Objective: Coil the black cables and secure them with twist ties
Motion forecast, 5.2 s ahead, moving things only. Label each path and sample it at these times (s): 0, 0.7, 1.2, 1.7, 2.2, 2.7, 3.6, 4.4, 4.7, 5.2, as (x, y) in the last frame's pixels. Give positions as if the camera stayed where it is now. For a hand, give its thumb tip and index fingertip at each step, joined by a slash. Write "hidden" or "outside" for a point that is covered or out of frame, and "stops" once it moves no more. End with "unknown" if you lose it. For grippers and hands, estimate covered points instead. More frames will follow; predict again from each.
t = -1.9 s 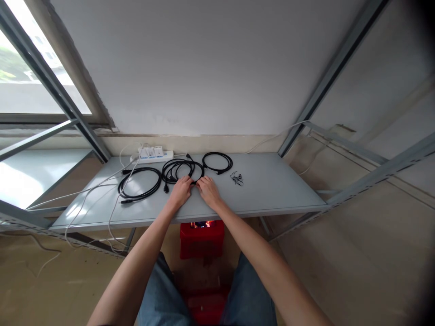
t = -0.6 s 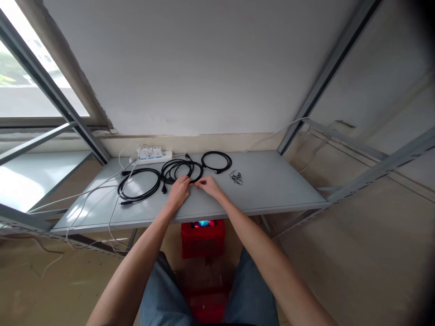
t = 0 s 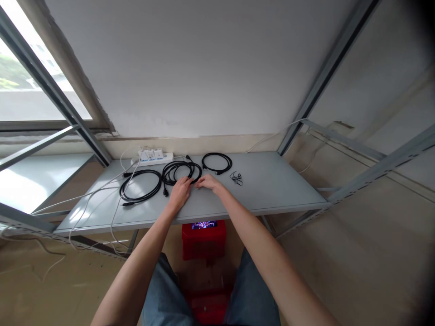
left hand: (191, 184)/(195, 180) (187, 186)/(193, 181) (184, 187)/(191, 181) (184, 188)/(192, 181) (186, 186)/(192, 182) (187, 185)/(192, 181) (187, 185)/(189, 185) (187, 186)/(188, 188) (186, 186)/(190, 184) (188, 184)/(191, 181)

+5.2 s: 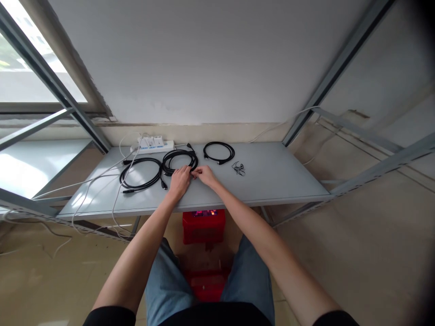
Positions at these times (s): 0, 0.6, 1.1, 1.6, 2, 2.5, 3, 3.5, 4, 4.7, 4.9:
right hand: (187, 172)/(192, 176) (190, 176)/(194, 175) (195, 174)/(195, 175) (198, 175)/(194, 173) (197, 174)/(194, 173) (194, 173)/(194, 176) (196, 175)/(193, 175) (195, 176)/(193, 178) (199, 175)/(197, 177) (205, 169)/(202, 171) (205, 167)/(202, 170)

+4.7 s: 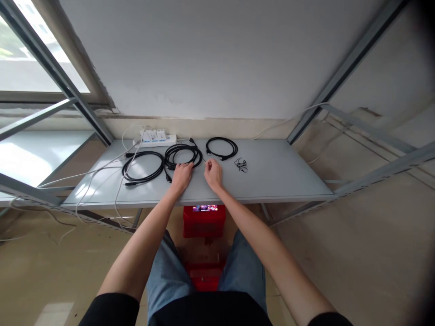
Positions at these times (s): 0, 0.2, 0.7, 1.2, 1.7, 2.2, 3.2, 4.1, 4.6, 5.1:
coiled black cable: (184, 158) (183, 158) (184, 157) (184, 159) (184, 158) (183, 159) (201, 191) (199, 188) (186, 173) (177, 151)
black twist tie: hidden hidden (247, 160) (256, 166) (257, 164) (219, 168) (217, 168) (218, 174) (213, 166) (215, 163)
left hand: (193, 168)/(194, 169) (193, 168)/(194, 169) (194, 168)/(194, 169) (199, 169)/(192, 172) (198, 168)/(192, 172) (197, 168)/(191, 173) (199, 214)/(190, 209) (203, 202)/(203, 203) (194, 180)/(182, 182) (188, 169)/(177, 170)
right hand: (208, 164)/(205, 166) (208, 162)/(205, 165) (248, 157)/(247, 161) (259, 161)/(256, 164) (260, 164)/(256, 161) (225, 173)/(216, 169) (226, 173)/(216, 163) stops

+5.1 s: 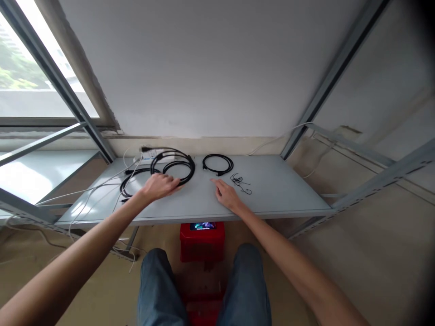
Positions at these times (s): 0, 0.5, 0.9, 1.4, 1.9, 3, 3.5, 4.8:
coiled black cable: (173, 168) (184, 185) (183, 183) (183, 185) (182, 183) (177, 183) stops
black twist tie: (211, 179) (210, 180) (205, 177) (202, 180) (199, 182) hidden hidden (192, 187)
left hand: (183, 185)/(173, 186) (191, 200)/(189, 199) (197, 192)/(198, 191) (199, 192)/(196, 193) (193, 194)/(196, 190) (189, 188)/(190, 188) (189, 189)/(192, 188) (188, 192)/(193, 188)
right hand: (219, 190)/(209, 181) (215, 189)/(210, 178) (208, 180)/(206, 177) (199, 179)/(197, 179) (199, 179)/(199, 181) (193, 185)/(192, 187) stops

